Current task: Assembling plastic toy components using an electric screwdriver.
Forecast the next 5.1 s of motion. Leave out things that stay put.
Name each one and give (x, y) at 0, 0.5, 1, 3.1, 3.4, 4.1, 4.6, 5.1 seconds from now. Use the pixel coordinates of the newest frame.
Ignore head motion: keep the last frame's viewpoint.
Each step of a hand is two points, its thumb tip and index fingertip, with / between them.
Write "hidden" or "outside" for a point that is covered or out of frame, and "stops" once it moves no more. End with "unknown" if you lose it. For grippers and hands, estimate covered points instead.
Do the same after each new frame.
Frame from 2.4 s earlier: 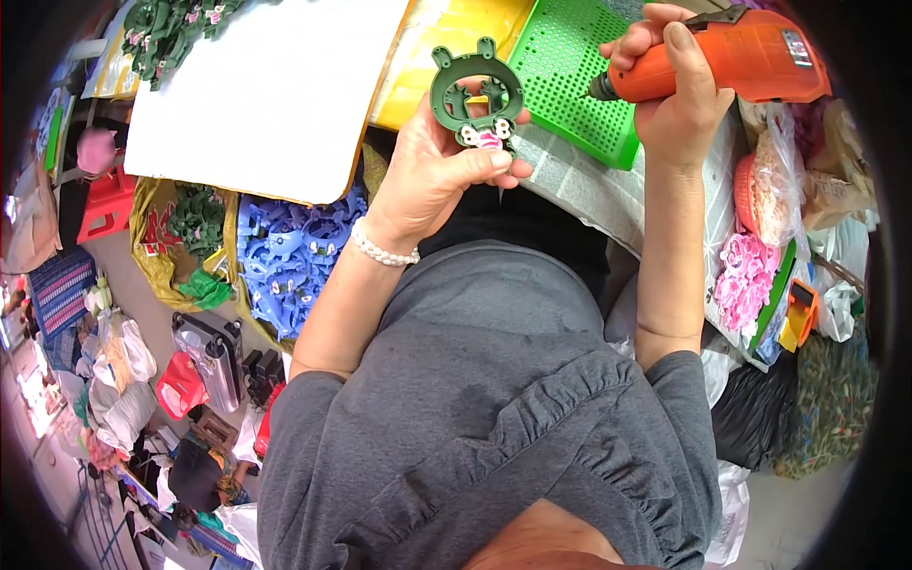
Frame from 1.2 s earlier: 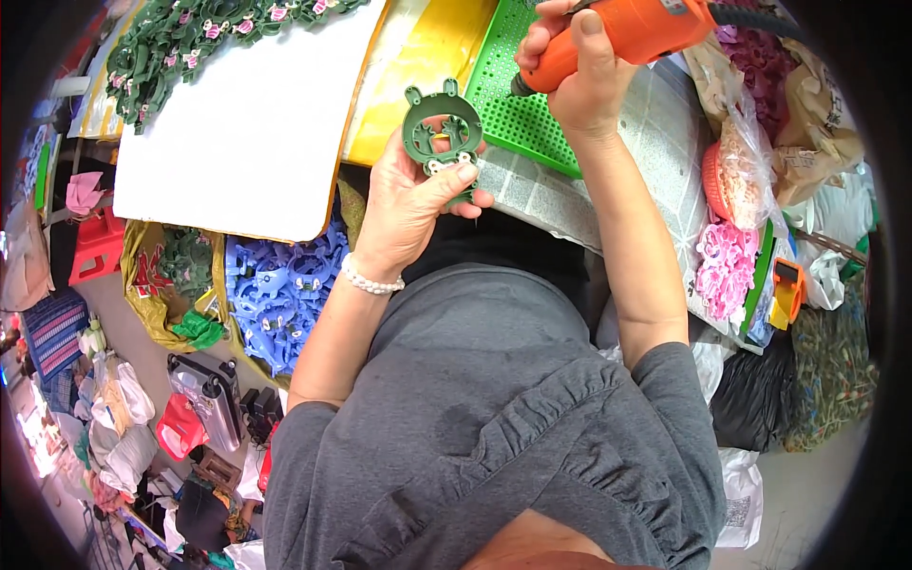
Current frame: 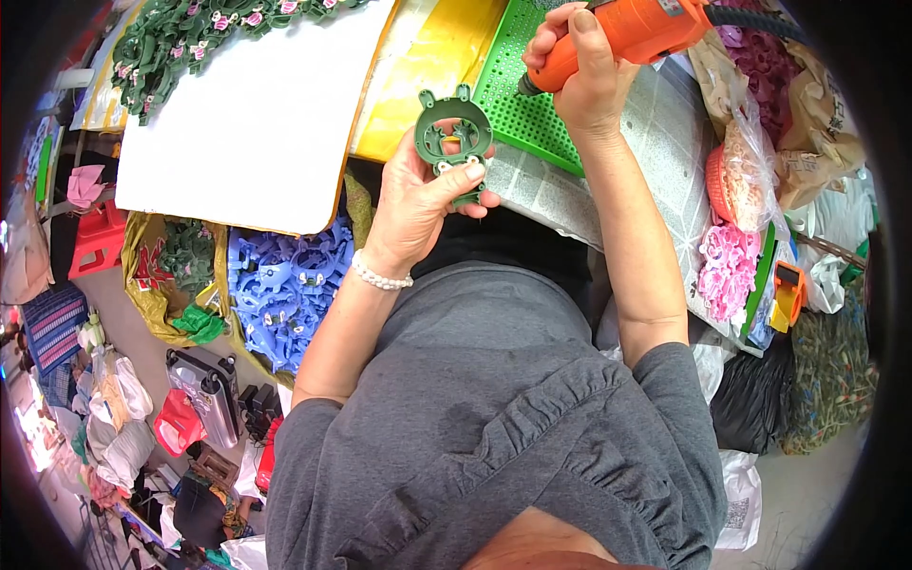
orange electric screwdriver: (630, 30) (665, 37) (706, 169) (626, 9) (619, 20) (619, 22) (618, 21) (654, 30)
green plastic toy frame with ears: (453, 138) (446, 139) (451, 139) (401, 82) (417, 80) (437, 81) (440, 81) (444, 86)
left hand: (481, 166)/(462, 123) (482, 176)/(462, 122) (485, 177)/(468, 123) (434, 102)/(417, 67) (454, 109)/(430, 70) (470, 112)/(447, 74) (476, 119)/(452, 77) (482, 128)/(455, 83)
right hand: (624, 43)/(593, 25) (653, 22)/(613, 3) (769, 212)/(611, 60) (601, 7)/outside (569, 4)/(547, 1) (572, 12)/(547, 6) (567, 10)/(546, 7) (609, 2)/outside

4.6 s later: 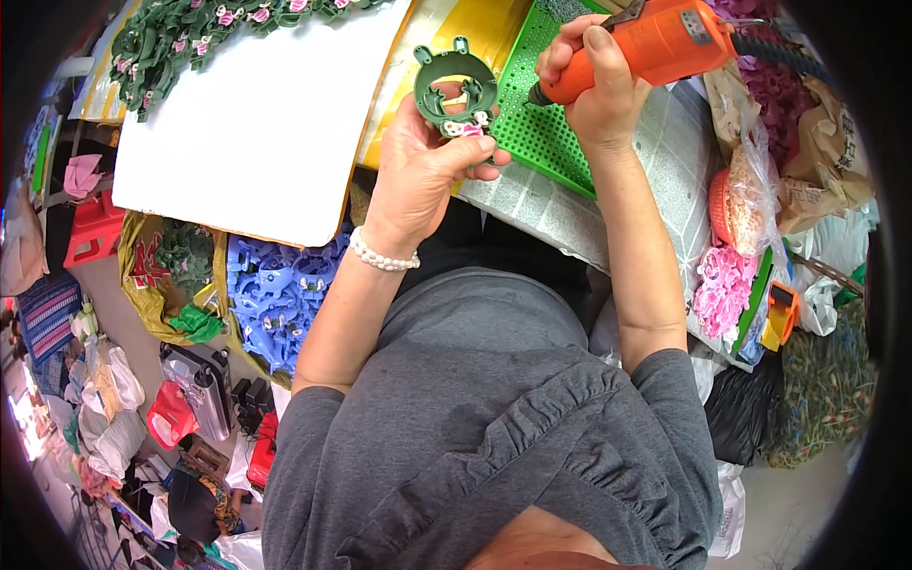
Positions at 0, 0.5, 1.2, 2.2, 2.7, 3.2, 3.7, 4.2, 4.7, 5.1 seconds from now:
orange electric screwdriver: (644, 48) (682, 65) (648, 51) (726, 137) (712, 233) (708, 251) (731, 198) (711, 176) (700, 156) (701, 156)
green plastic toy frame with ears: (456, 94) (461, 100) (463, 106) (474, 114) (500, 123) (505, 124) (355, 104) (117, 273) hidden hidden
left hand: (491, 138)/(468, 90) (497, 147)/(471, 96) (494, 152)/(471, 96) (503, 160)/(481, 110) (522, 172)/(502, 132) (533, 173)/(509, 137) (401, 149)/(363, 103) (130, 251)/(114, 265) (177, 104)/(149, 104) outside
right hand: (595, 33)/(571, 25) (641, 32)/(613, 16) (603, 30)/(582, 26) (760, 140)/(672, 42) (763, 290)/(666, 111) (709, 274)/(624, 122) (774, 239)/(710, 114) (718, 188)/(660, 94) (690, 157)/(647, 88) (683, 154)/(646, 95)

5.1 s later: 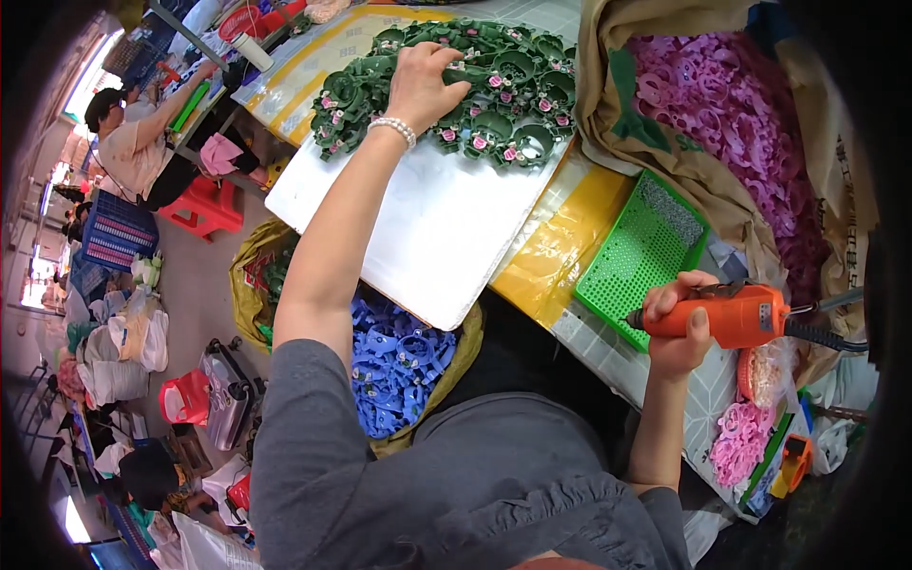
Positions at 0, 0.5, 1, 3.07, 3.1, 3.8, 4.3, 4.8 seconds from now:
orange electric screwdriver: (715, 316) (716, 320) (712, 325) (726, 297) (726, 293) (696, 248) stops
green plastic toy frame with ears: hidden (454, 79) (469, 206) (438, 264) (438, 264) (513, 285) (530, 289) (533, 292)
left hand: (462, 83)/(458, 58) (462, 89)/(464, 78) (472, 225)/(474, 218) (418, 272)/(446, 228) (418, 273)/(445, 231) (519, 303)/(530, 273) (543, 325)/(544, 276) (544, 328)/(546, 283)
right hand: (701, 315)/(688, 274) (698, 317)/(686, 278) (699, 321)/(682, 280) (701, 286)/(687, 259) (700, 281)/(686, 256) (678, 238)/(672, 221) (668, 239)/(665, 225) (671, 234)/(659, 219)

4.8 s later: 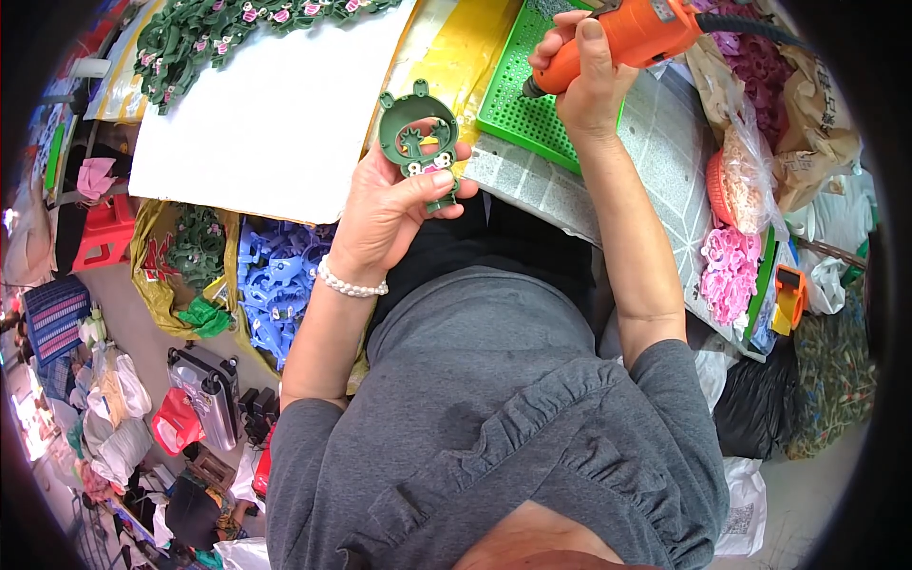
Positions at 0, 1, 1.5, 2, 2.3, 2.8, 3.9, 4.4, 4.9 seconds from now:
orange electric screwdriver: (621, 37) (687, 152) (682, 185) (701, 109) (640, 37) (623, 35) (619, 34) (686, 80) (672, 152)
green plastic toy frame with ears: (419, 138) (469, 128) (470, 129) (451, 131) (459, 130) (455, 127) (459, 131) (465, 125) (485, 122)
left hand: (447, 175)/(435, 123) (504, 165)/(475, 118) (514, 169)/(478, 123) (498, 163)/(465, 114) (496, 163)/(465, 115) (495, 160)/(463, 115) (497, 164)/(467, 120) (498, 159)/(474, 120) (515, 160)/(487, 118)
right hand: (583, 23)/(562, 16) (763, 224)/(626, 60) (731, 243)/(606, 89) (730, 133)/(621, 30) (639, 41)/(613, 15) (588, 20)/(566, 16) (581, 18)/(562, 18) (728, 89)/(625, 10) (748, 220)/(605, 59)

